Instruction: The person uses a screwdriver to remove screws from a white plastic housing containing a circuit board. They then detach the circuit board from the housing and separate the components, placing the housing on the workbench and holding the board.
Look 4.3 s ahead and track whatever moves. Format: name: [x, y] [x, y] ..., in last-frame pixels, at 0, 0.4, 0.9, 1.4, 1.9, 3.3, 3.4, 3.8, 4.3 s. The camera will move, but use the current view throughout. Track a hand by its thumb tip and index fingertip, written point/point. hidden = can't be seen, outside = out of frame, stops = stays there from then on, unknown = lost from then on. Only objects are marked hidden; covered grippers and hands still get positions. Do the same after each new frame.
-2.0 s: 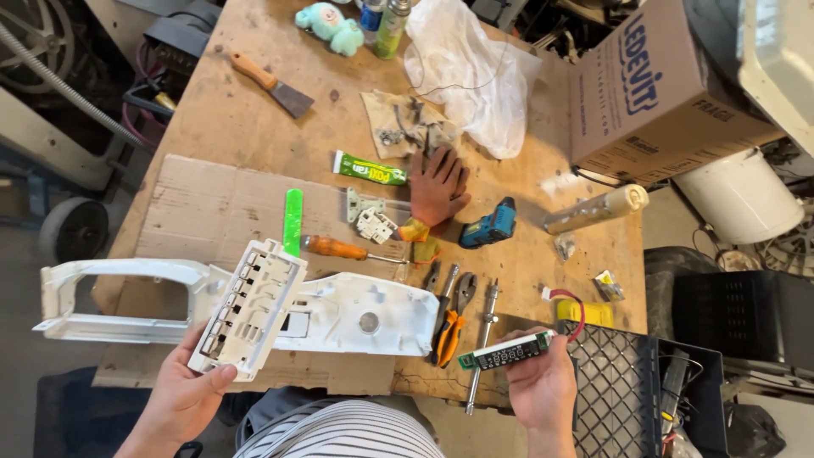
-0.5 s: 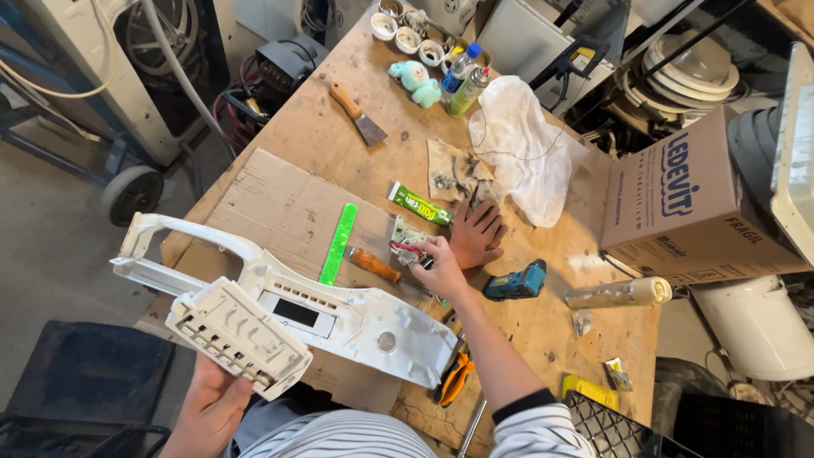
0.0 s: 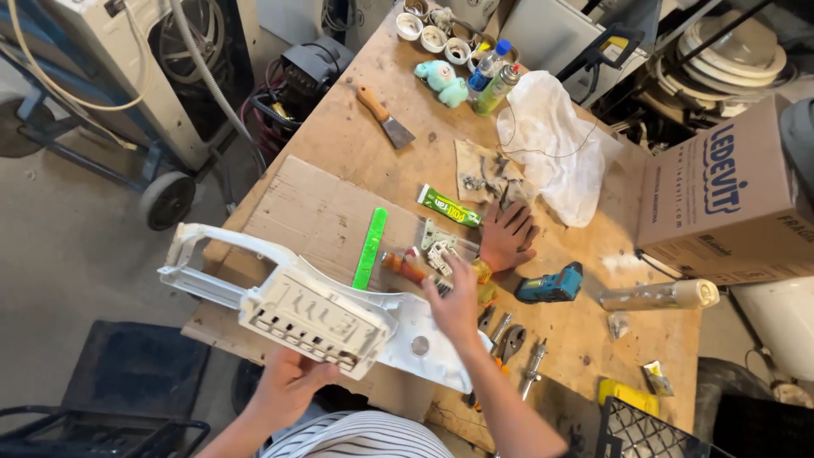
white plastic housing with black buttons: [315, 321] [350, 324] [351, 353] [376, 361] [283, 296] [285, 309] [281, 313] [286, 300] [346, 295]
green display circuit board with red wires: [439, 282] [435, 299] stops
small gray scouring wad: [472, 183] [472, 183] [472, 183] [472, 183] [472, 183] [472, 183] [455, 183] [470, 174] [451, 290]
left hand: [334, 369]/[336, 339] [377, 375]/[378, 345] [363, 398]/[364, 324] [372, 394]/[378, 327] [299, 332]/[289, 272] [304, 342]/[278, 277] [309, 344]/[266, 278] [308, 333]/[277, 268] [363, 327]/[344, 259]
right hand: [426, 283]/[440, 255] [406, 370]/[397, 334] [414, 396]/[410, 358] [440, 421]/[442, 383] [517, 434]/[525, 427] [459, 206]/[457, 200] [458, 196]/[450, 181] [464, 186]/[466, 177] [468, 287]/[465, 280]

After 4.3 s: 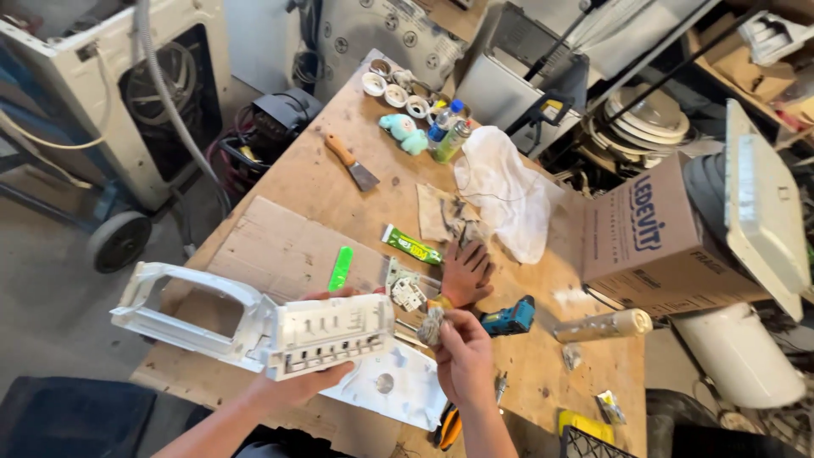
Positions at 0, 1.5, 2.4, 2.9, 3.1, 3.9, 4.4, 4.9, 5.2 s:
white plastic housing with black buttons: [333, 335] [370, 334] [367, 339] [353, 342] [369, 340] [370, 357] [389, 348] [377, 351] [270, 323]
small gray scouring wad: [431, 328] [350, 359] [398, 347] [418, 343] [362, 381] [392, 379] [442, 361] [481, 347] [503, 349]
left hand: [349, 366]/[332, 299] [365, 347]/[361, 298] [378, 365]/[378, 310] [371, 369]/[344, 302] [373, 362]/[355, 305] [383, 385]/[356, 326] [399, 377]/[377, 320] [386, 382]/[372, 312] [279, 366]/[272, 281]
right hand: [447, 326]/[444, 319] [356, 380]/[349, 374] [401, 363]/[394, 351] [417, 357]/[411, 342] [371, 392]/[363, 383] [379, 409]/[376, 403] [363, 428]/[358, 418] [473, 359]/[482, 347] [506, 347]/[507, 335]

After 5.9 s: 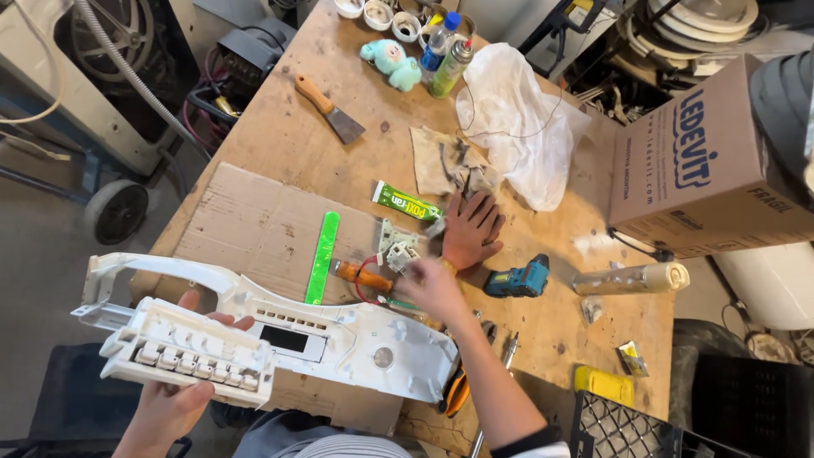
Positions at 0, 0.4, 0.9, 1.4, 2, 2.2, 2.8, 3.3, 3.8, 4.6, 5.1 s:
white plastic housing with black buttons: [191, 352] [197, 298] [303, 223] [315, 227] [306, 248] stops
green display circuit board with red wires: [407, 305] [402, 303] [456, 312] [446, 316] [419, 354] [413, 370] [407, 385] [414, 407] [418, 411] [428, 453] [414, 403]
left hand: [212, 379]/[196, 296] [217, 326]/[212, 258] [308, 250]/[298, 196] [314, 250]/[314, 204] [386, 344]/[396, 309] [387, 361]/[392, 304] [366, 390]/[372, 343] [381, 430]/[387, 368] [376, 421]/[381, 397] outside/[425, 451] [415, 419]/[425, 402]
right hand: [405, 279]/[413, 264] [405, 310]/[408, 303] [468, 304]/[458, 296] [467, 310]/[458, 305] [443, 340]/[425, 331] [438, 355]/[418, 345] [437, 419]/[432, 386] [441, 446]/[464, 396] [459, 436]/[455, 409] outside/[457, 427] unknown

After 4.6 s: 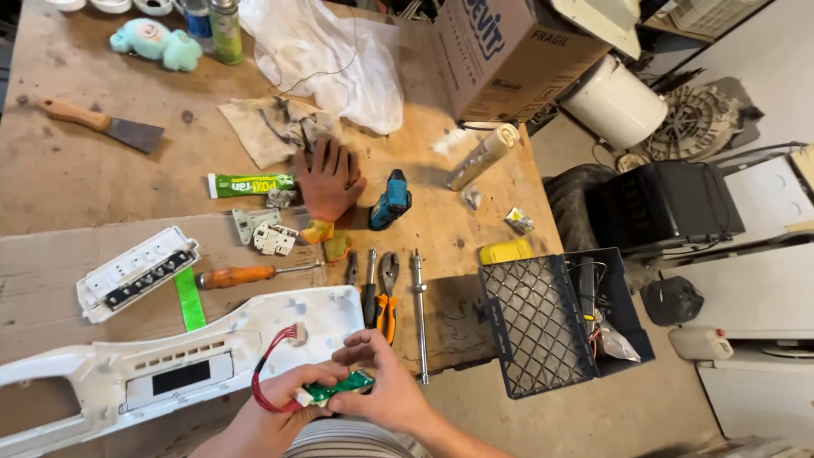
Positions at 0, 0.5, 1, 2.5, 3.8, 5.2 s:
green display circuit board with red wires: [336, 387] [319, 353] [369, 346] [444, 362] [472, 349] [110, 363]
left hand: [328, 411]/[328, 386] [317, 366]/[320, 348] [359, 357]/[355, 338] [434, 368]/[439, 356] [466, 364]/[452, 336] [36, 398]/[11, 372]

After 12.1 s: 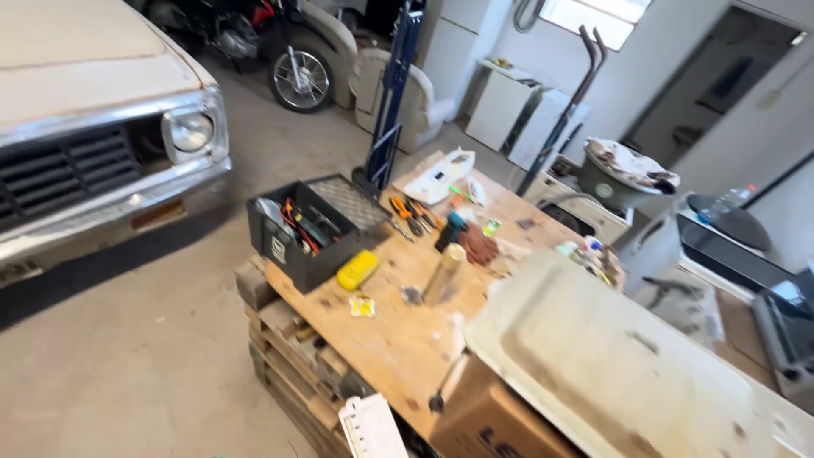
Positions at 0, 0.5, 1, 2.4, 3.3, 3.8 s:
green display circuit board with red wires: hidden hidden hidden [347, 128] [384, 136] [384, 137]
flat white plastic housing with white buttons: hidden [346, 272] [327, 213] [361, 154] [379, 150] [382, 143]

